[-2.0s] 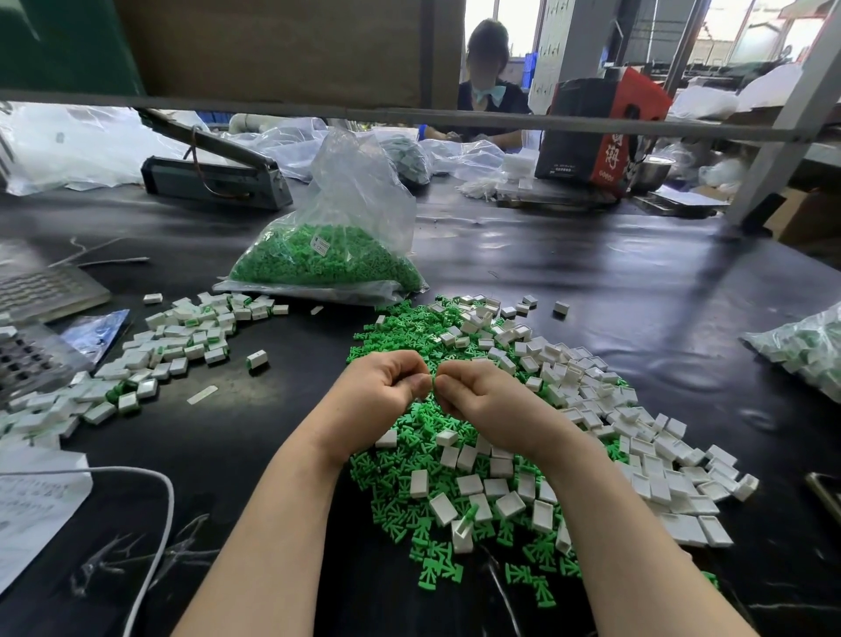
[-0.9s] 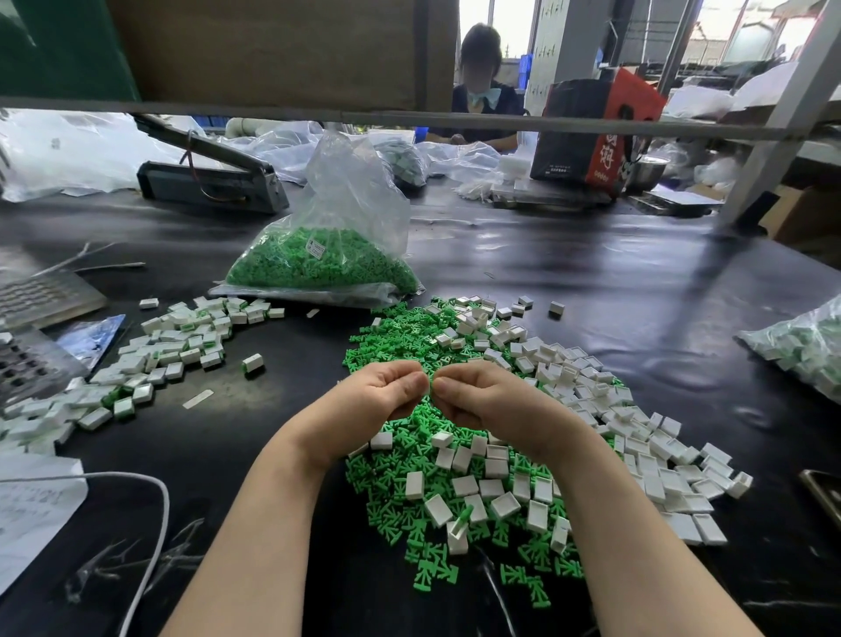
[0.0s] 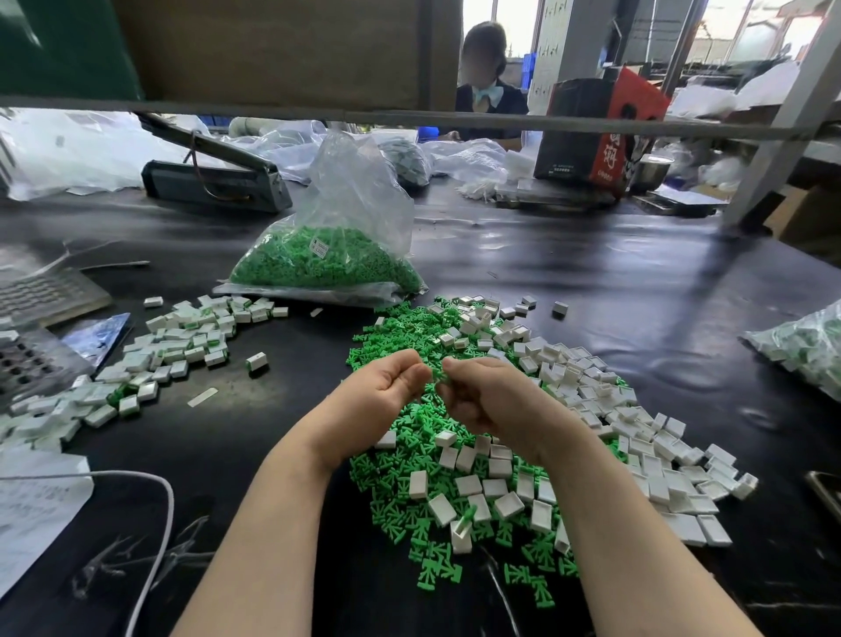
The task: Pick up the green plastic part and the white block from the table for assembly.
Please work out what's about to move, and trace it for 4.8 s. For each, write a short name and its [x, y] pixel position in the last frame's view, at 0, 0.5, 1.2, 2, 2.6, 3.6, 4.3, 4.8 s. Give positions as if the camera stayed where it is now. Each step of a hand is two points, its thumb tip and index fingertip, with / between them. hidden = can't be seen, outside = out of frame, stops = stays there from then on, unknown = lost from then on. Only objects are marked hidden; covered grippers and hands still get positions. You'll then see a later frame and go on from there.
left hand: [432, 366]/[421, 391] [426, 362]/[421, 387] [428, 365]/[424, 390] [430, 365]/[428, 394] [432, 371]/[430, 397] [432, 375]/[434, 391] [435, 384]/[429, 404] [432, 382]/[426, 400]
right hand: [440, 362]/[446, 399] [438, 362]/[438, 381] [432, 367]/[441, 388] [439, 367]/[442, 394] [436, 378]/[440, 401] [436, 374]/[440, 398] [431, 388]/[441, 409] [429, 387]/[428, 407]

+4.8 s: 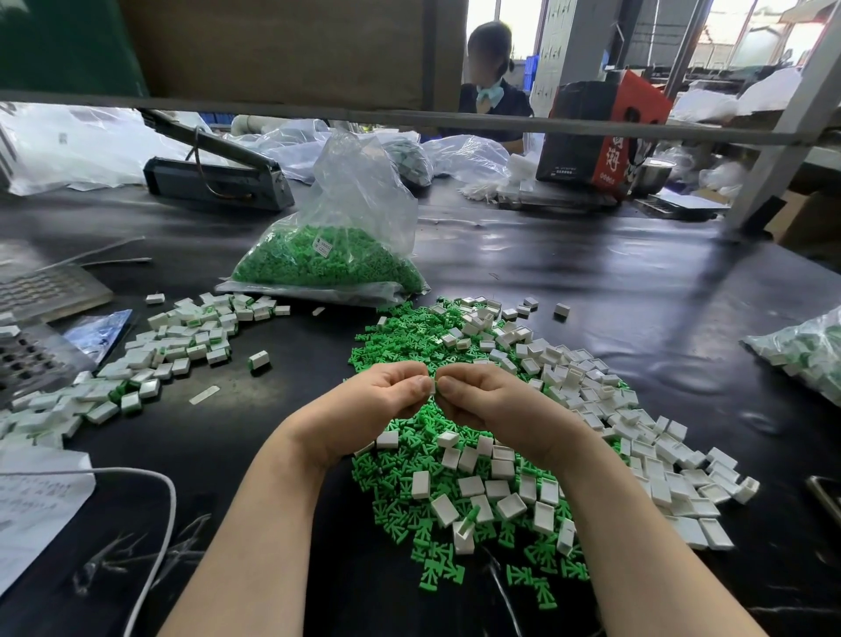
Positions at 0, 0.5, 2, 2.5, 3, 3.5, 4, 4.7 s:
green plastic clip: [434, 382] [431, 381] [435, 385] [436, 382] [445, 359] stops
left hand: [435, 382]/[429, 400] [433, 381]/[430, 399] [438, 384]/[428, 407] [434, 384]/[440, 393] [443, 365]/[446, 361] stops
right hand: [432, 386]/[431, 407] [431, 384]/[435, 405] [432, 388]/[443, 415] [434, 383]/[448, 415] [450, 346]/[420, 384] [443, 352]/[420, 384] [448, 345]/[419, 379] [447, 344]/[418, 374]

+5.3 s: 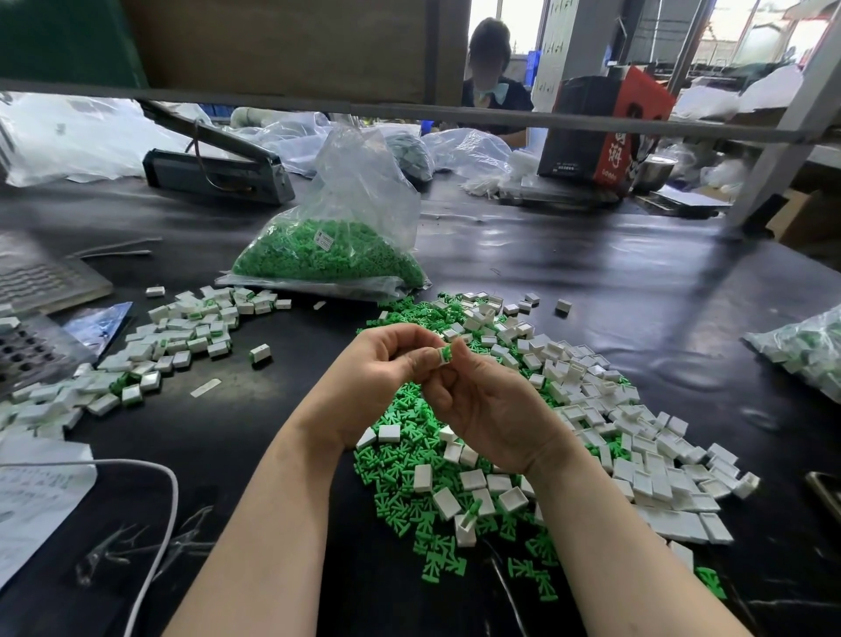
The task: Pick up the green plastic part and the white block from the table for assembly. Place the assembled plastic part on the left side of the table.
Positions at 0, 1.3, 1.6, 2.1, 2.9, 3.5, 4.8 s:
left hand: [441, 355]/[449, 354] [440, 357]/[449, 357] [440, 358]/[449, 358] [446, 352]/[453, 354] [437, 361]/[441, 363] [442, 359]/[441, 363] [223, 354]/[256, 336]
right hand: [448, 341]/[413, 365] [455, 336]/[416, 364] [454, 337]/[415, 365] [456, 330]/[427, 368] [436, 348]/[416, 362] [437, 348]/[408, 355] [512, 355]/[512, 351]

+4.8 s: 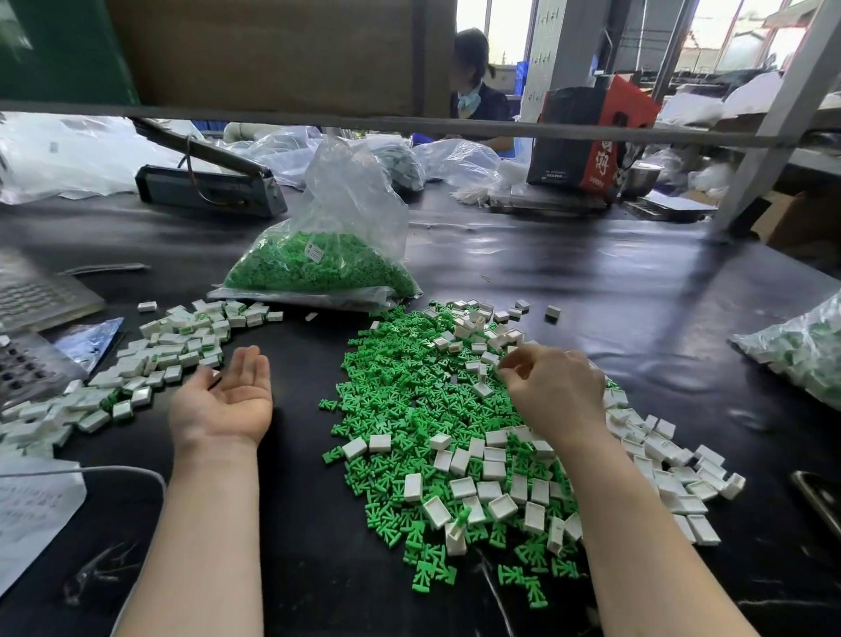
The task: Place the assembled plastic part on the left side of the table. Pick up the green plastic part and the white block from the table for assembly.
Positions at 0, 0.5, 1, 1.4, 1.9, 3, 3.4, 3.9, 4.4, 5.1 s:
white plastic block: hidden hidden [421, 355] [408, 337] [409, 343] [402, 339] [413, 339] [431, 341] [436, 345] [432, 356]
left hand: [215, 367]/[248, 348] [371, 338]/[382, 331] [431, 359]/[434, 363] [410, 340]/[419, 339] [416, 344]/[409, 328] [409, 344]/[405, 332] [418, 340]/[415, 331] [436, 345]/[432, 336] [442, 349]/[437, 341] [432, 357]/[432, 353]
right hand: [502, 361]/[502, 357] [478, 381]/[489, 381] [430, 364]/[430, 345] [427, 401]/[429, 390] [430, 403]/[439, 394] [439, 404]/[441, 401] [447, 350]/[442, 330] [454, 334]/[455, 330] [448, 335]/[457, 332] [442, 355]/[443, 379]

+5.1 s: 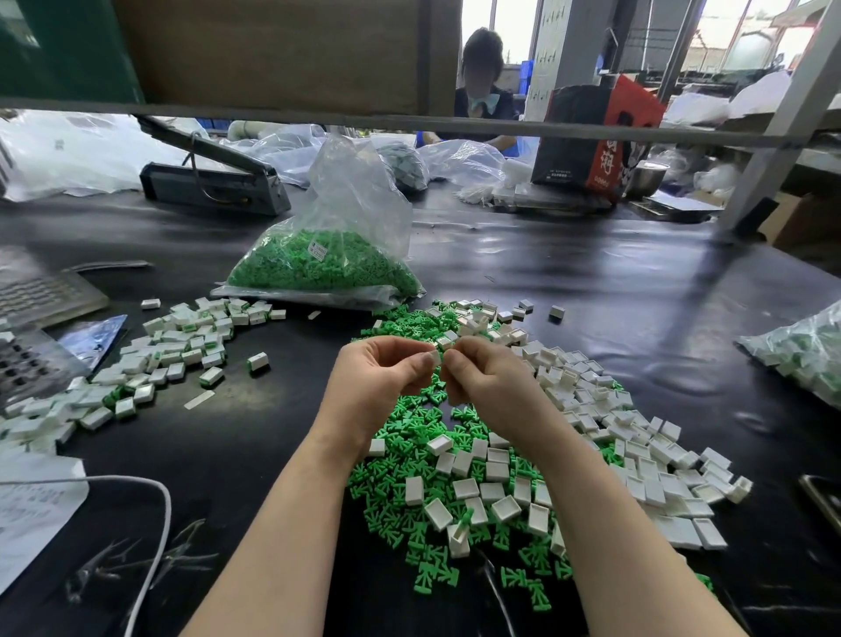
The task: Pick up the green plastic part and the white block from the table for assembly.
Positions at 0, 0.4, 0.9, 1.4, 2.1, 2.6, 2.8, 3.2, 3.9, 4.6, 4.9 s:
green plastic clip: [440, 356] [436, 373] [436, 380] [432, 379] [435, 382] [433, 390] [433, 391] [438, 373] [436, 366] [432, 369] [428, 379]
left hand: [435, 357]/[435, 353] [429, 370]/[430, 387] [430, 376]/[432, 392] [425, 375]/[431, 390] [432, 380]/[434, 396] [430, 391]/[435, 405] [429, 392]/[433, 406] [433, 372]/[431, 384] [421, 363]/[423, 385] [420, 366]/[424, 386] [422, 376]/[421, 394]
right hand: [445, 355]/[446, 379] [438, 368]/[444, 398] [434, 379]/[446, 410] [429, 379]/[443, 409] [434, 381]/[447, 412] [434, 394]/[447, 421] [431, 396]/[447, 423] [440, 359]/[440, 404] [441, 361]/[440, 386] [431, 368]/[439, 389] [428, 378]/[433, 408]

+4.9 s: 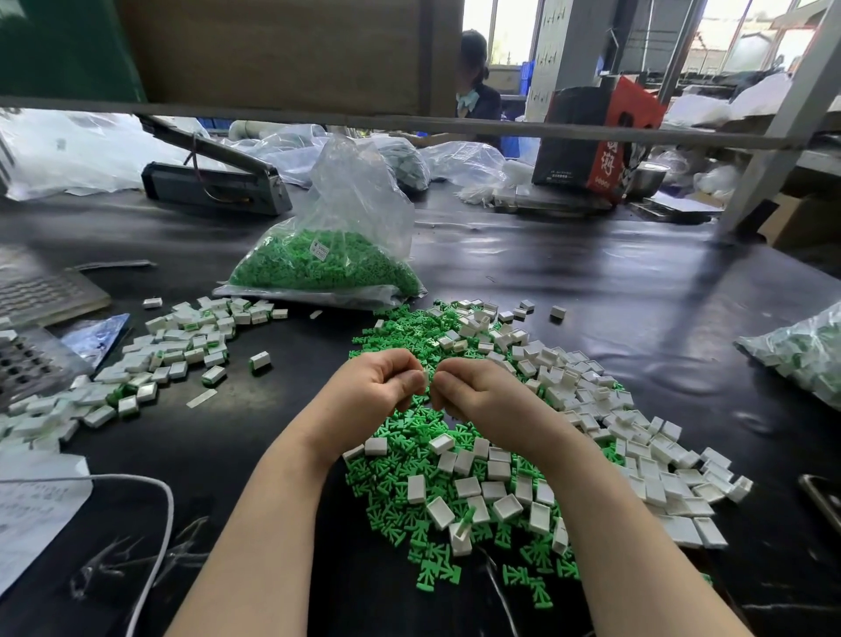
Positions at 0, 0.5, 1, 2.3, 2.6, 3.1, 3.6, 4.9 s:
green plastic clip: [430, 378] [431, 384] [432, 387] [431, 382] [434, 369] [441, 356] [431, 362] [434, 378]
left hand: [424, 375]/[423, 393] [426, 383]/[430, 399] [428, 384]/[429, 400] [428, 380]/[417, 399] [429, 366]/[420, 388] [423, 356]/[419, 386] [425, 356]/[422, 386] [436, 374]/[438, 387]
right hand: [430, 377]/[435, 408] [432, 387]/[445, 414] [432, 392]/[449, 416] [430, 387]/[445, 415] [435, 371]/[443, 402] [445, 355]/[446, 378] [430, 358]/[433, 381] [434, 382]/[444, 409]

